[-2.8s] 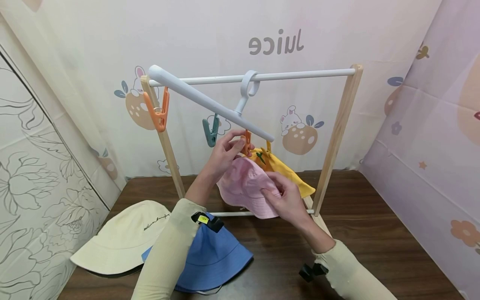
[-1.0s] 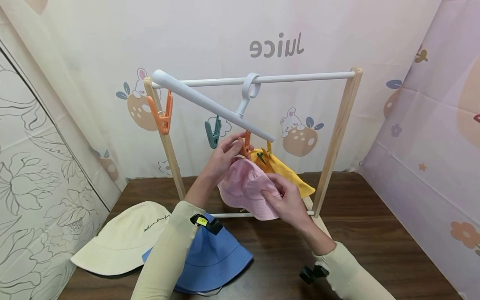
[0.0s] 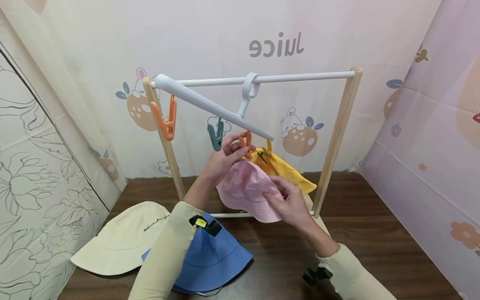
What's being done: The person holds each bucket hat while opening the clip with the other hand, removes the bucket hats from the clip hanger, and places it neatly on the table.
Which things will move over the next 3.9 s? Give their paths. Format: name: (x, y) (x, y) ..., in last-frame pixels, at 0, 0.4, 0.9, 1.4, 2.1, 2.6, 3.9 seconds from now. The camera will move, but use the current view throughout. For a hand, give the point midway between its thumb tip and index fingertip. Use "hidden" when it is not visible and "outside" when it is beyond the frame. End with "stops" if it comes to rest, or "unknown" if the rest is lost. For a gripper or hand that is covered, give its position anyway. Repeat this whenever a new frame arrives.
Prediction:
pink bucket hat: (248, 191) (249, 192) (249, 193) (250, 194) (251, 198) (252, 201) (253, 212)
left hand: (255, 141) (255, 143) (252, 144) (251, 148) (252, 154) (248, 158) (236, 171)
right hand: (272, 188) (274, 190) (275, 192) (276, 194) (278, 197) (279, 200) (288, 209)

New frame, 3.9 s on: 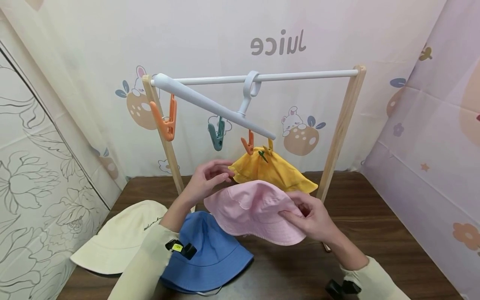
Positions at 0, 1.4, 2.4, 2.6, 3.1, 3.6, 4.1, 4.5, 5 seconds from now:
pink bucket hat: (254, 212) (262, 225) (261, 241) (260, 244) (260, 251) (262, 247) (263, 243) (264, 240) (263, 238)
left hand: (237, 171) (229, 177) (227, 174) (229, 173) (231, 170) (231, 171) (234, 171) stops
right hand: (289, 209) (295, 220) (293, 231) (293, 233) (291, 238) (289, 235) (290, 231) (292, 228) (289, 226)

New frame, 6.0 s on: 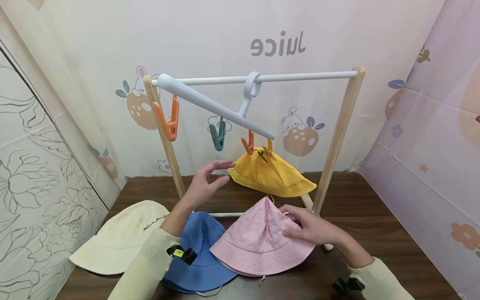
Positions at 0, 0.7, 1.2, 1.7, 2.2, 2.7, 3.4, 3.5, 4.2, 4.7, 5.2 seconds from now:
left hand: (238, 170) (241, 169) (246, 170) (247, 169) (250, 169) (249, 169) (247, 169) (248, 168) (250, 166) (252, 165) (255, 165)
right hand: (287, 227) (288, 228) (289, 229) (290, 228) (292, 227) (295, 227) (298, 222) (298, 221) (296, 208) (297, 201) (297, 194)

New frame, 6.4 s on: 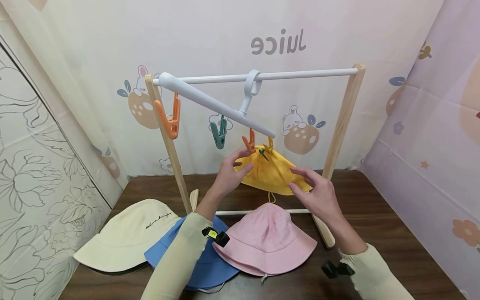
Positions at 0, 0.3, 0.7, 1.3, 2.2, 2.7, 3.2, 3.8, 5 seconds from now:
left hand: (261, 157) (261, 155) (261, 153) (264, 150) (267, 146) (266, 147) (266, 150) (265, 151) (269, 147)
right hand: (298, 178) (299, 175) (299, 171) (298, 169) (298, 169) (295, 169) (293, 169) (294, 170) (296, 172)

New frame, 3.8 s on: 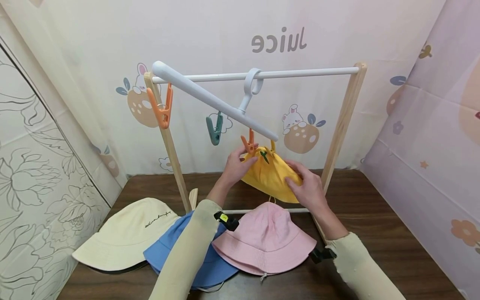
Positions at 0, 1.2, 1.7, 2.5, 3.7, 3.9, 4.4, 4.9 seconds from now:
left hand: (265, 151) (269, 146) (274, 145) (276, 145) (275, 149) stops

